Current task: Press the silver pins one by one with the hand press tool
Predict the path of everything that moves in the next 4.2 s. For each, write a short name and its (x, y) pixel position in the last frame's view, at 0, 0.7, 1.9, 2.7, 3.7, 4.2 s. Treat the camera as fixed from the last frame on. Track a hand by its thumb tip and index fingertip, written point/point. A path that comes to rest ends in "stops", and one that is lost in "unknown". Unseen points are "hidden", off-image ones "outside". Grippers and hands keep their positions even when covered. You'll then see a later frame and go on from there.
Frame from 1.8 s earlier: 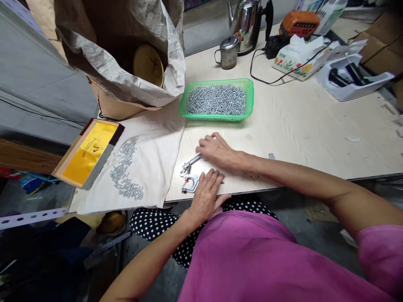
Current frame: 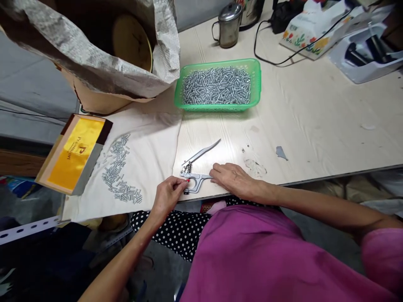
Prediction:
silver hand press tool: (198, 172) (199, 174) (208, 168) (197, 175) (190, 169) (198, 171)
left hand: (188, 182)/(186, 186) (190, 184)/(186, 189) (213, 172)/(212, 163) (229, 192)/(226, 173) (125, 148)/(127, 153) (185, 178)/(183, 181)
right hand: (212, 178)/(214, 180) (212, 183)/(204, 153) (218, 169)/(217, 167) (203, 150)/(202, 152) (195, 83)/(195, 75) (212, 180)/(214, 179)

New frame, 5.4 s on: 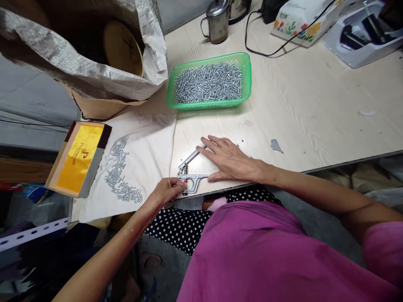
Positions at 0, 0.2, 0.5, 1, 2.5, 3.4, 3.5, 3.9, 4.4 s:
silver hand press tool: (195, 173) (194, 173) (195, 176) (202, 174) (190, 162) (185, 161) (187, 162) (192, 162) (192, 163)
left hand: (190, 187)/(184, 190) (190, 188)/(184, 192) (191, 188)/(184, 192) (205, 179)/(204, 159) (224, 203)/(227, 194) (123, 139)/(128, 142) (123, 139)/(127, 141) (179, 173)/(179, 175) (185, 176)/(182, 181)
right hand: (208, 180)/(199, 153) (211, 180)/(196, 151) (213, 179)/(198, 156) (211, 177)/(198, 156) (181, 177)/(185, 178) (199, 132)/(198, 134) (201, 152)/(201, 154) (207, 167)/(209, 167) (208, 167)/(209, 167)

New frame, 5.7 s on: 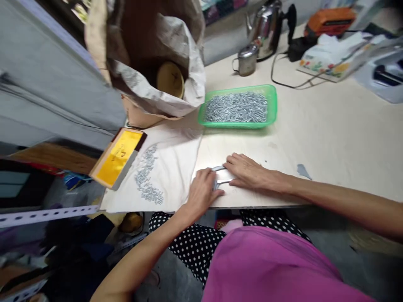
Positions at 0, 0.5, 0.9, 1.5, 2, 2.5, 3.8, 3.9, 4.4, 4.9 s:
silver hand press tool: (219, 178) (217, 178) (211, 176) stops
small silver pin: hidden hidden hidden hidden hidden hidden (155, 180) (162, 182) (202, 192) (203, 192)
left hand: (219, 189)/(216, 175) (224, 183)/(220, 178) (228, 189)/(228, 176) (245, 204)/(238, 190) (166, 180)/(171, 175) (152, 157)/(154, 161) (158, 178)/(157, 180) (165, 182)/(164, 184) (205, 191)/(201, 197) (208, 190)/(200, 197)
right hand: (229, 181)/(227, 172) (228, 177)/(229, 180) (227, 176)/(225, 165) (207, 187)/(209, 188) (189, 188)/(192, 189) (218, 110)/(213, 106) (157, 169)/(154, 165) (166, 170)/(163, 167) (230, 187)/(232, 189) (238, 186)/(233, 191)

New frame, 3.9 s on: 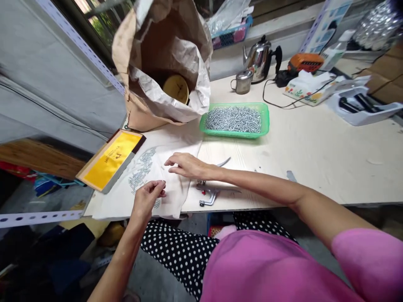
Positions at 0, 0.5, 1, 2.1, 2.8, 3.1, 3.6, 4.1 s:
silver hand press tool: (212, 184) (212, 184) (212, 183) (213, 185) (212, 186) (212, 189) (222, 184) (220, 181)
small silver pin: (165, 183) (204, 195) (204, 196) (205, 201) (206, 201) (205, 201) hidden hidden
left hand: (170, 182)/(166, 186) (207, 194)/(202, 201) (210, 194)/(201, 201) (213, 203)/(205, 205) (215, 203)/(205, 206) (209, 200)/(202, 206) (223, 191)/(224, 174) (222, 185)/(221, 176)
right hand: (170, 171)/(167, 168) (231, 192)/(232, 194) (238, 191)/(233, 195) (230, 197)/(224, 176) (231, 196)/(218, 168) (231, 193)/(222, 173) (230, 193)/(227, 174) (227, 184)/(227, 177)

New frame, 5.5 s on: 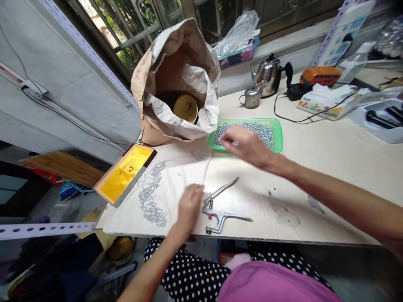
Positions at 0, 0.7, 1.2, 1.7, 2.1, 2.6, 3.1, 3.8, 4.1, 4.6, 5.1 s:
silver hand press tool: (220, 208) (221, 207) (223, 189) (222, 206) (222, 205) (221, 205) (222, 205) (220, 206) (221, 207) (223, 210) (233, 208)
small silver pin: hidden (180, 176) (188, 186) (198, 199) (209, 212) (214, 221) (212, 223) (213, 223) (213, 224) (212, 223) hidden
left hand: (201, 196)/(207, 189) (180, 176)/(179, 177) unknown
right hand: (220, 145)/(218, 146) (241, 224)/(240, 221) (259, 133)/(254, 134) (242, 234)/(241, 225) (244, 216)/(243, 218) (245, 214)/(243, 217) (246, 214)/(244, 218) (233, 184)/(231, 184) (232, 203)/(228, 187) (239, 217)/(227, 193) (238, 218)/(233, 194)

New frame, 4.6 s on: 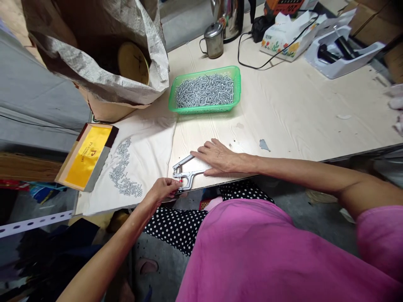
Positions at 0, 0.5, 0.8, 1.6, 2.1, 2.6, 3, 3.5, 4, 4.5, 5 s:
silver hand press tool: (189, 170) (198, 167) (200, 168) (185, 163) (183, 164) (184, 165) (183, 164) (183, 165) (186, 163) (192, 158) (192, 158)
small silver pin: hidden hidden hidden hidden hidden hidden hidden hidden (159, 170) (184, 171) (185, 173)
left hand: (187, 184)/(180, 188) (198, 173)/(199, 156) (200, 172)/(200, 163) (209, 177)/(211, 169) (209, 180)/(209, 175) (211, 180)/(211, 173) (175, 196)/(178, 188) (122, 175)/(127, 175) (155, 170)/(157, 171) (184, 169)/(184, 173) (188, 171)/(185, 176)
right hand: (204, 173)/(192, 155) (204, 174)/(197, 155) (203, 169)/(205, 167) (193, 146)/(192, 144) (174, 176)/(176, 179) (172, 174)/(174, 176) (177, 174)/(179, 177) (168, 116)/(166, 117) (195, 170)/(197, 168) (204, 160)/(203, 164) (203, 160)/(202, 164)

